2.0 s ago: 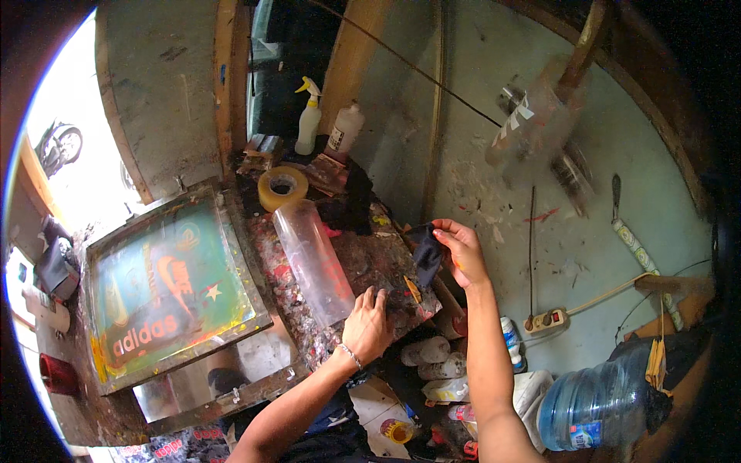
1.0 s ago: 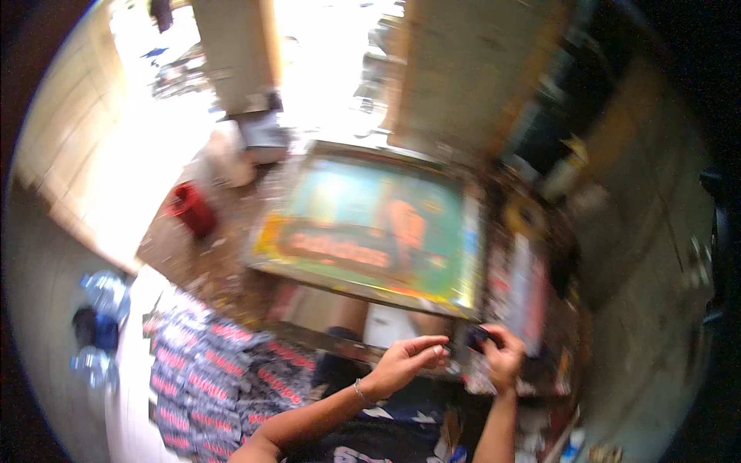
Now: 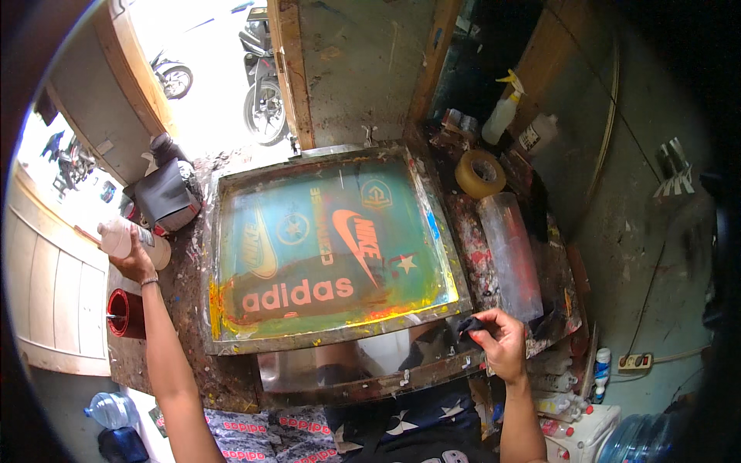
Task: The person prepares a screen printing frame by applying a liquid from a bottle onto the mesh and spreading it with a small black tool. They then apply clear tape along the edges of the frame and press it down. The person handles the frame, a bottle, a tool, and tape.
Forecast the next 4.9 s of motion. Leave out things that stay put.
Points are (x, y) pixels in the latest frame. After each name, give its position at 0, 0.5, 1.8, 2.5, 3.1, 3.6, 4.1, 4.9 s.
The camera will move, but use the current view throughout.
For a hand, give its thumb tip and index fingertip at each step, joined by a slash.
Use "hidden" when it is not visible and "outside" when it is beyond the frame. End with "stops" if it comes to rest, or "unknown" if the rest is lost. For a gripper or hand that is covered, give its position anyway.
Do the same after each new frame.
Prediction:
white plastic solvent bottle: (137, 244) (279, 328) (342, 322) (337, 313) (313, 310) (140, 291) (162, 290) (164, 281)
small black cloth: (469, 328) (377, 274) (396, 290) (393, 279) (401, 276) (447, 288) (458, 276) (405, 259)
left hand: (133, 225)/(110, 233) (300, 336)/(257, 289) (364, 334)/(344, 273) (363, 324)/(346, 262) (330, 330)/(277, 278) (143, 273)/(114, 281) (178, 297)/(147, 298) (362, 348)/(360, 325)
right hand: (470, 330)/(472, 321) (379, 268)/(371, 260) (399, 288)/(392, 272) (397, 276)/(391, 261) (412, 275)/(400, 258) (454, 283)/(446, 271) (461, 274)/(454, 264) (410, 262)/(406, 266)

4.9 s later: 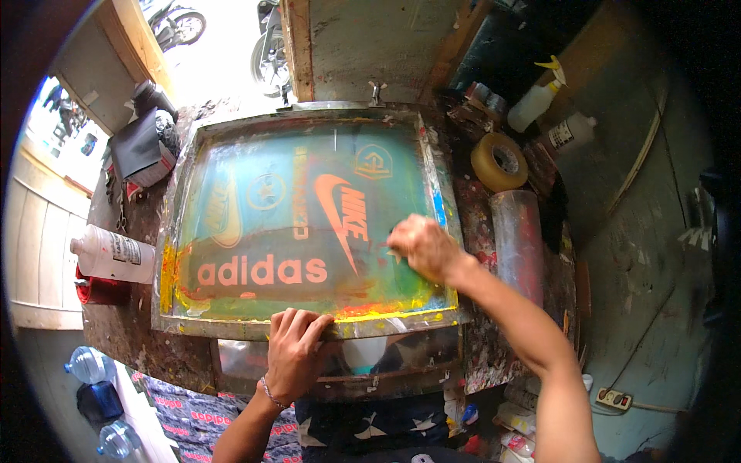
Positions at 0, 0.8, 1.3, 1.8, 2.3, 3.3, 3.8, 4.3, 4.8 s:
small black cloth: (396, 247) (384, 249) (382, 237) (378, 239) (399, 280) (459, 375) hidden hidden hidden
right hand: (402, 251)/(396, 255) (402, 264)/(392, 261) (395, 262)/(391, 260) (387, 265)/(381, 265) (402, 276)/(394, 278) (470, 363)/(456, 357) (423, 253)/(416, 238) stops

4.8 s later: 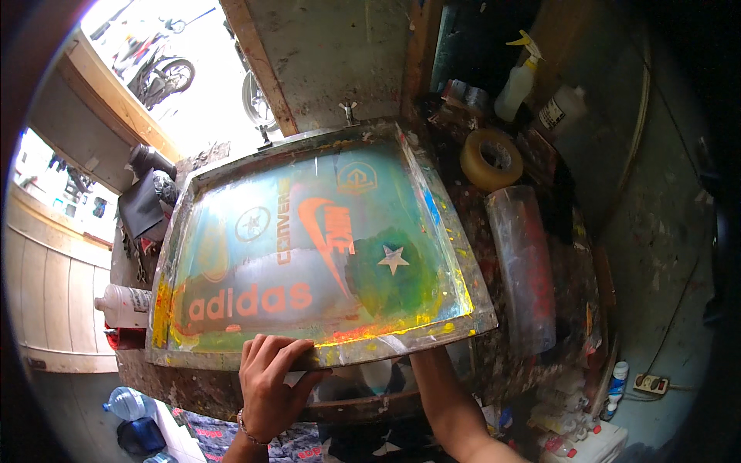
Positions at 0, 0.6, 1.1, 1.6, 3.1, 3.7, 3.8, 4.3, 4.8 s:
screen printing frame: (315, 241) (318, 244) (316, 242) (313, 243) (310, 255) (326, 255) (325, 255) (326, 261) (286, 251)
small black cloth: hidden hidden hidden hidden (402, 307) (561, 288) (561, 288) (561, 288) hidden
dark cloth rag: hidden hidden hidden hidden hidden (554, 334) (554, 334) (618, 326) (389, 254)
left hand: (323, 374)/(309, 346) (325, 375)/(310, 346) (323, 375)/(309, 347) (324, 375)/(310, 346) (330, 366)/(321, 346) (307, 359)/(304, 340) (306, 359)/(303, 340) (325, 361)/(313, 342) (337, 365)/(326, 342)
right hand: (421, 266)/(416, 251) (423, 264)/(417, 249) (416, 265)/(412, 249) (418, 276)/(413, 259) (411, 306)/(396, 306) (574, 284)/(577, 276) (567, 307)/(575, 294) (627, 335)/(628, 335) (393, 247)/(389, 240)

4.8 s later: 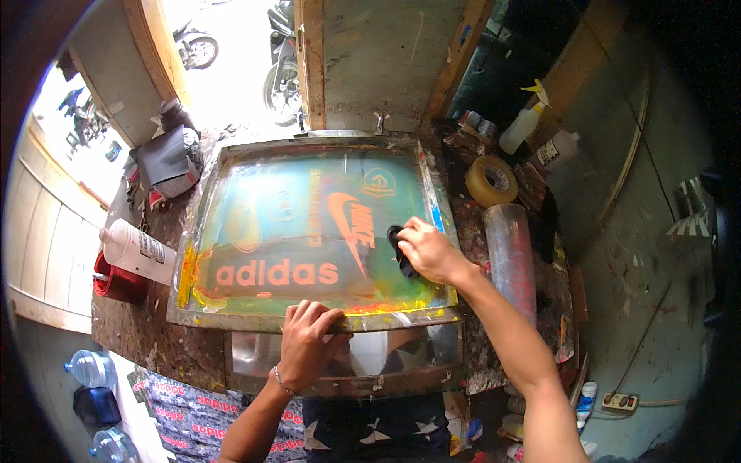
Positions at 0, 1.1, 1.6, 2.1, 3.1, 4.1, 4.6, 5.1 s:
screen printing frame: (318, 229) (323, 230) (327, 230) (324, 229) (355, 232) (360, 230) stops
dark cloth rag: (401, 249) (384, 267) (410, 273) (423, 298) hidden hidden hidden hidden
left hand: (346, 338)/(341, 315) (342, 346)/(343, 320) (342, 346)/(340, 321) (340, 346)/(341, 320) (345, 335)/(339, 307) (339, 337)/(331, 307) (336, 335)/(329, 305) (330, 330)/(327, 300)
right hand: (405, 243)/(402, 238) (382, 267)/(377, 267) (398, 280)/(401, 277) (411, 274)/(409, 274) (404, 306)/(403, 297) (397, 250)/(399, 240) (402, 252)/(404, 241) (392, 249)/(396, 237)

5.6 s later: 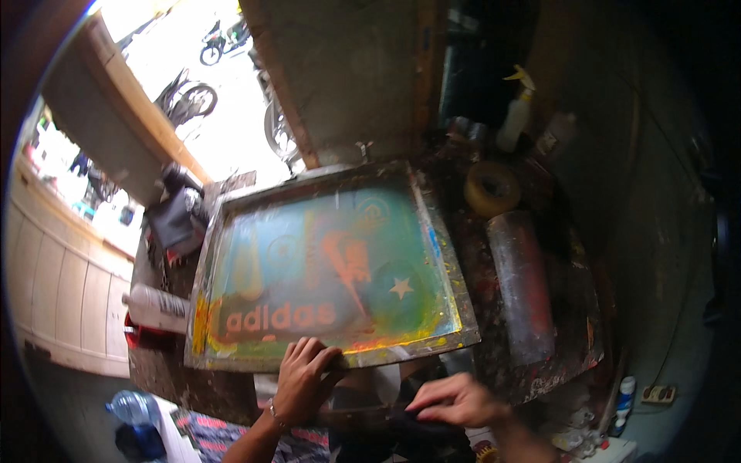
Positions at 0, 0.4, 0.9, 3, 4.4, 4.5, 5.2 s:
small black cloth: hidden hidden hidden hidden (562, 283) (579, 267) hidden
dark cloth rag: (431, 424) (370, 301) (364, 286) (393, 319) (563, 287) (579, 270) hidden
left hand: (343, 373)/(338, 352) (349, 374)/(346, 353) (349, 379)/(345, 353) (345, 376)/(339, 356) (324, 367)/(323, 352) (326, 370)/(323, 353) (353, 377)/(346, 356)
right hand: (420, 406)/(405, 396) (380, 301)/(377, 302) (376, 295)/(372, 296) (402, 305)/(395, 300) (561, 296)/(560, 283) (576, 279)/(575, 267) (468, 202)/(481, 185)

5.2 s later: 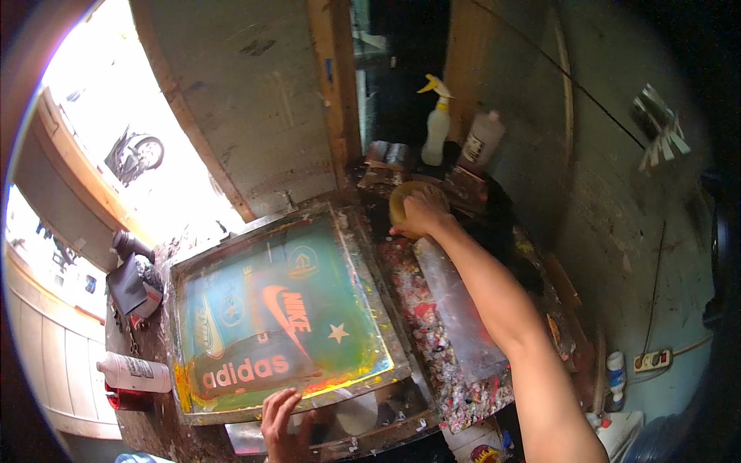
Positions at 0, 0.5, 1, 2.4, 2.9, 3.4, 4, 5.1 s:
roll of clear yellowish tape: (415, 203) (418, 194) (401, 317) (476, 417) (475, 404) (447, 454) outside outside
left hand: (310, 415)/(298, 399) (278, 397)/(266, 383) (333, 322)/(333, 286) (343, 235)/(333, 223) (433, 236)/(428, 223) (421, 438)/(421, 428) (277, 461)/(277, 458) unknown
right hand: (398, 229)/(410, 208) (427, 217)/(431, 197) (435, 370)/(426, 321) (487, 454)/(490, 424) (478, 449)/(484, 420) outside/(458, 448) outside/(450, 461) outside

